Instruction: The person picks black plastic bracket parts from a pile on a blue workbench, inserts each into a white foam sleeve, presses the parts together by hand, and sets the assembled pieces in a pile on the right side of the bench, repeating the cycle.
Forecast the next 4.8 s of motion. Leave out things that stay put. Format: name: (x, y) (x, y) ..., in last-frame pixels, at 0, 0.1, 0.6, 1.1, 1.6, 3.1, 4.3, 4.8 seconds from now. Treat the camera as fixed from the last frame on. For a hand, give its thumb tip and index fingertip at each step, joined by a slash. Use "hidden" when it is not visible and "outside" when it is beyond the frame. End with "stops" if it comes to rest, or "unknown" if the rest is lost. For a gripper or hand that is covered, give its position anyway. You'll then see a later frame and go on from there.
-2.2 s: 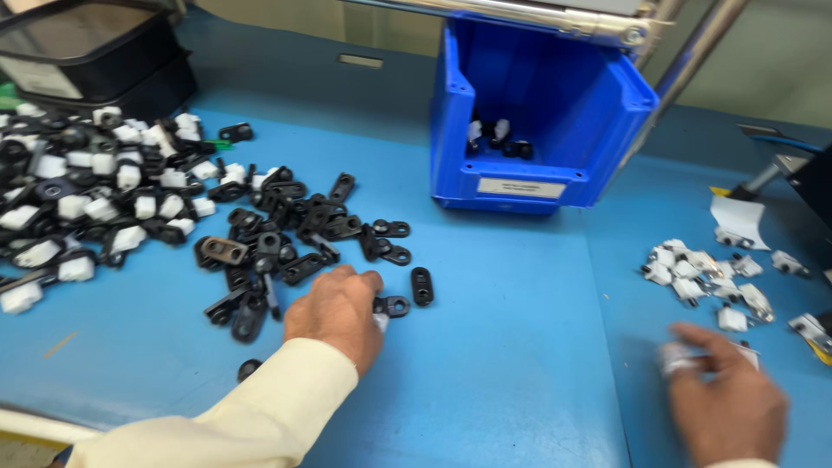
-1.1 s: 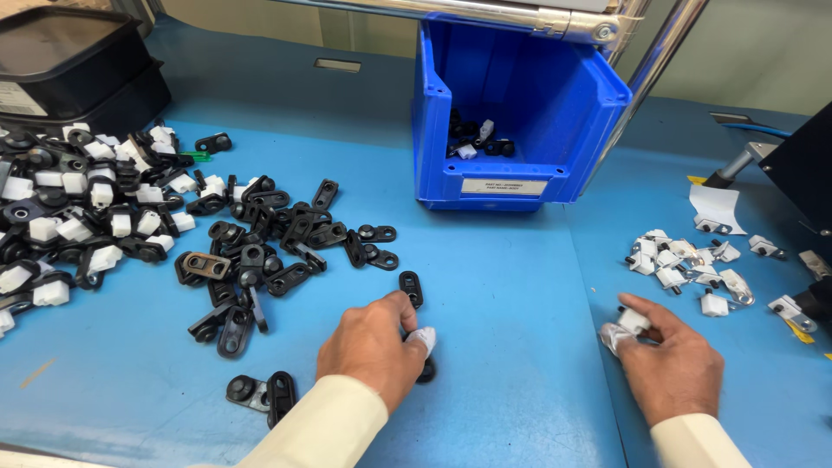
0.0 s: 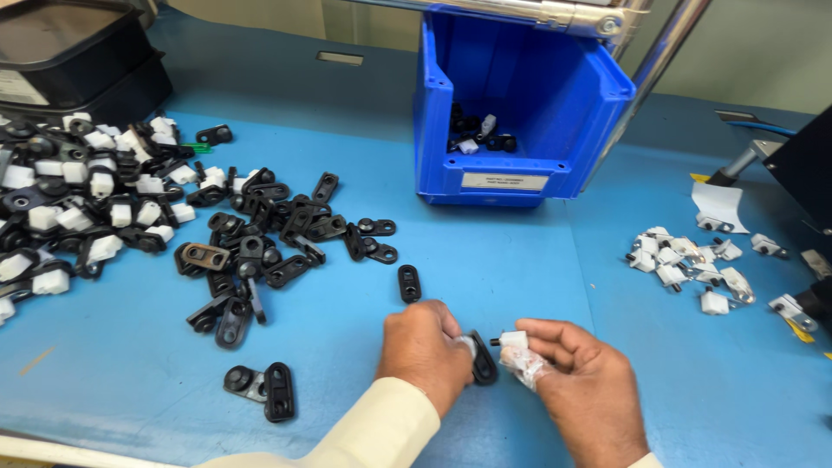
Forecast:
black oval plastic bracket: (481, 359) (492, 369) (495, 378) (495, 383) (482, 351) (470, 341) (473, 355) (471, 365)
white sleeve piece with metal tab: (512, 342) (508, 348) (500, 353) (495, 356) (496, 353) (481, 338) (481, 359) (475, 373)
left hand: (464, 342)/(457, 344) (473, 352)/(471, 356) (472, 357)/(466, 347) (470, 366)/(473, 360) (487, 374)/(464, 331) (467, 356)/(459, 326) (475, 393)/(491, 337) (465, 399)/(467, 384)
right hand: (527, 367)/(515, 323) (521, 370)/(516, 335) (507, 368)/(506, 328) (499, 365)/(502, 341) (511, 344)/(500, 346) (512, 316)/(501, 324) (501, 357)/(493, 369) (502, 373)/(486, 377)

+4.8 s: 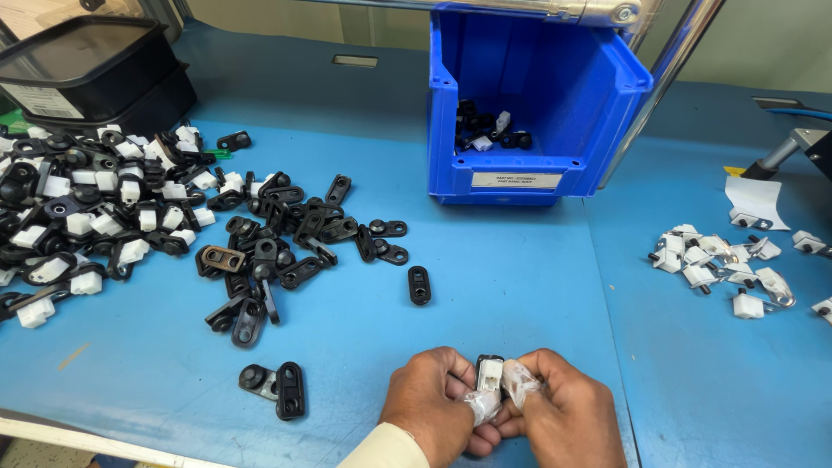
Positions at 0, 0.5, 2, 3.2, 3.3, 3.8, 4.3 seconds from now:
black oval plastic bracket: (486, 367) (496, 364) (509, 376) (507, 413) (511, 418) (530, 402) (527, 401)
white sleeve piece with metal tab: (490, 376) (499, 372) (497, 365) (517, 382) (520, 387) stops
left hand: (480, 401)/(482, 387) (488, 397)/(490, 382) (494, 389)/(506, 386) (497, 393)/(527, 368) (503, 397)/(531, 370) (516, 391)/(534, 364) (506, 388)/(532, 365)
right hand: (518, 376)/(503, 379) (533, 387)/(523, 368) (522, 381)/(513, 365) (538, 392)/(529, 401) (541, 394)/(532, 402) (551, 379)/(541, 391) (553, 392)/(537, 387)

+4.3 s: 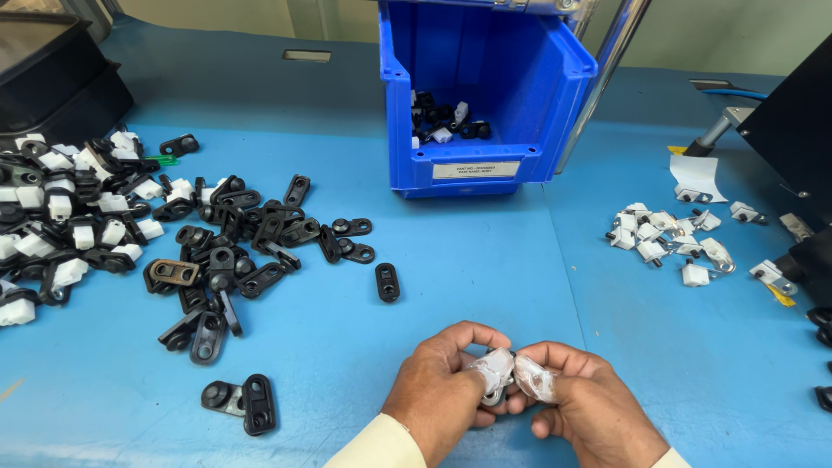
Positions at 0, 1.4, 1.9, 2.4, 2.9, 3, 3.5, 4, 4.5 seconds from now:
black oval plastic bracket: (502, 385) (493, 376) (500, 368) (521, 350) (498, 341) (497, 339) (528, 334) (523, 365) (521, 360)
white sleeve piece with metal tab: (498, 372) (497, 357) (505, 361) (509, 348) (514, 352) (514, 352) (517, 337) (519, 358) (515, 354)
left hand: (481, 375)/(505, 349) (478, 364)/(488, 333) (499, 361)/(501, 335) (497, 342)/(503, 331) (492, 349)/(511, 326) (499, 357)/(507, 325) (506, 331)/(504, 321) (508, 351)/(506, 357) (501, 348)/(502, 354)
right hand: (527, 374)/(511, 371) (519, 372)/(510, 374) (550, 382)/(522, 369) (533, 380)/(527, 370) (540, 355)/(530, 362) (545, 356)/(533, 356) (537, 350)/(528, 352) (563, 336)/(541, 363) (550, 350)/(533, 360)

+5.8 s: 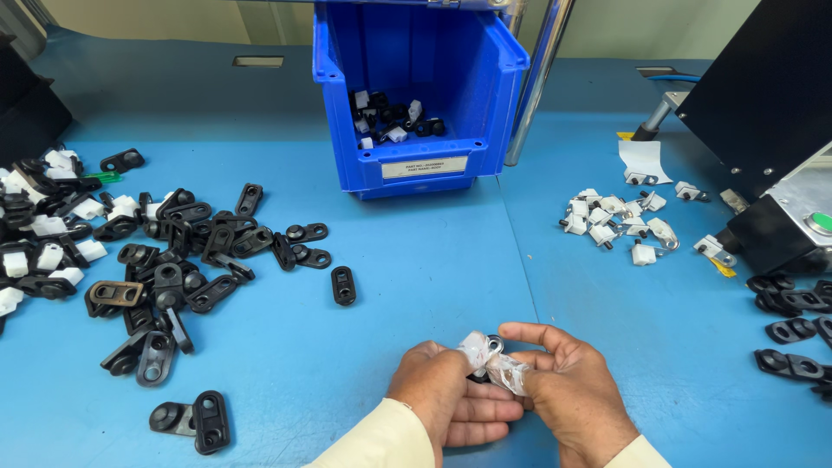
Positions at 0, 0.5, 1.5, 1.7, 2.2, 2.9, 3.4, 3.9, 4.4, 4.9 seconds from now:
black oval plastic bracket: (482, 367) (487, 361) (489, 355) (485, 361) (486, 365) (490, 355) (494, 339) (501, 331) (508, 333) (496, 324)
white sleeve piece with metal tab: (485, 352) (487, 352) (485, 348) (489, 347) (485, 344) (493, 344) (505, 344) (511, 336) (497, 318) (504, 326)
left hand: (455, 365)/(473, 364) (464, 364)/(463, 359) (456, 356)/(473, 354) (462, 352)/(477, 356) (483, 334)/(469, 352) (479, 359)/(488, 358) (510, 347)/(503, 356) (521, 343)/(515, 347) (471, 330)/(509, 344) (500, 331)/(515, 349)
right hand: (512, 370)/(503, 336) (506, 364)/(504, 331) (517, 344)/(502, 333) (511, 361)/(501, 334) (506, 362)/(502, 332) (516, 367)/(509, 367) (526, 369)/(510, 360) (532, 357)/(517, 353) (542, 320)/(524, 342) (534, 337)/(522, 355)

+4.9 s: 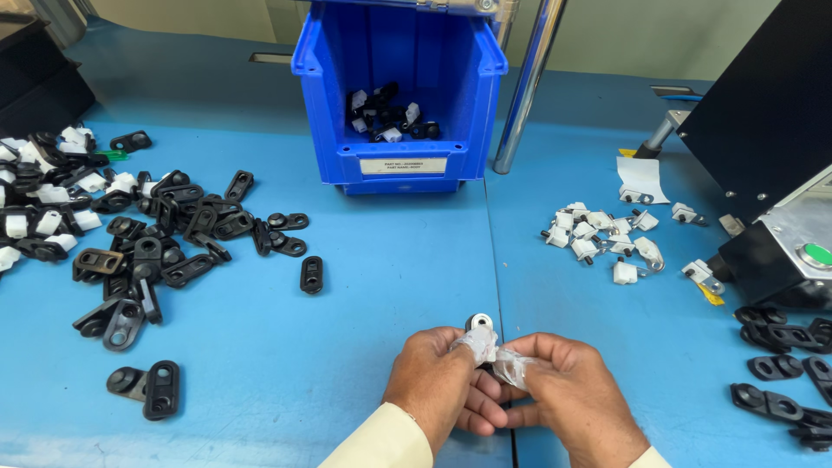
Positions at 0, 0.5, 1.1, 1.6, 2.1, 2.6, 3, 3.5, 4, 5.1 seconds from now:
black oval plastic bracket: (473, 331) (484, 344) (477, 336) (458, 338) (464, 332) (461, 333) (458, 337) (461, 333) (451, 340) (458, 347)
white sleeve piece with metal tab: (481, 334) (494, 353) (485, 339) (473, 337) (470, 337) (469, 334) (470, 335) (475, 333) (462, 339) (462, 340)
left hand: (475, 338)/(490, 359) (479, 379)/(490, 350) (483, 372)/(480, 329) (469, 360)/(460, 324) (450, 343)/(443, 312) (471, 351)/(450, 325) (468, 371)/(450, 336) (463, 366)/(446, 334) (455, 363)/(443, 356) (449, 361)/(433, 359)
right hand: (511, 348)/(498, 366) (522, 368)/(504, 328) (511, 337)/(501, 326) (495, 348)/(487, 333) (484, 341)/(481, 337) (474, 333)/(476, 325) (475, 337)/(468, 322) (484, 328)/(471, 328) (468, 332)/(458, 328) (470, 344)/(464, 339)

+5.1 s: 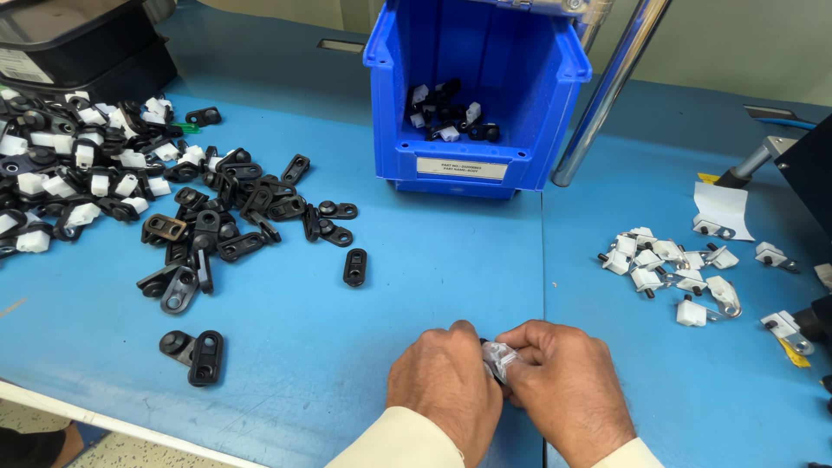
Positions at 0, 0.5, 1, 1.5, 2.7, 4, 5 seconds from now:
black oval plastic bracket: (490, 361) (482, 353) (483, 351) (486, 344) (491, 349) (471, 316) (477, 320)
white sleeve piece with metal tab: (495, 355) (495, 357) (494, 355) (494, 342) (496, 341) (479, 312) (483, 312)
left hand: (480, 374)/(463, 369) (486, 376)/(469, 372) (472, 372)/(470, 361) (476, 376)/(468, 362) (477, 372)/(496, 323) (483, 329)/(476, 301) (487, 336)/(470, 308)
right hand: (503, 360)/(498, 353) (513, 352)/(498, 354) (510, 347)/(501, 357) (498, 329)/(498, 341) (505, 352)/(511, 367) (516, 360)/(519, 313) (523, 327)/(506, 331)

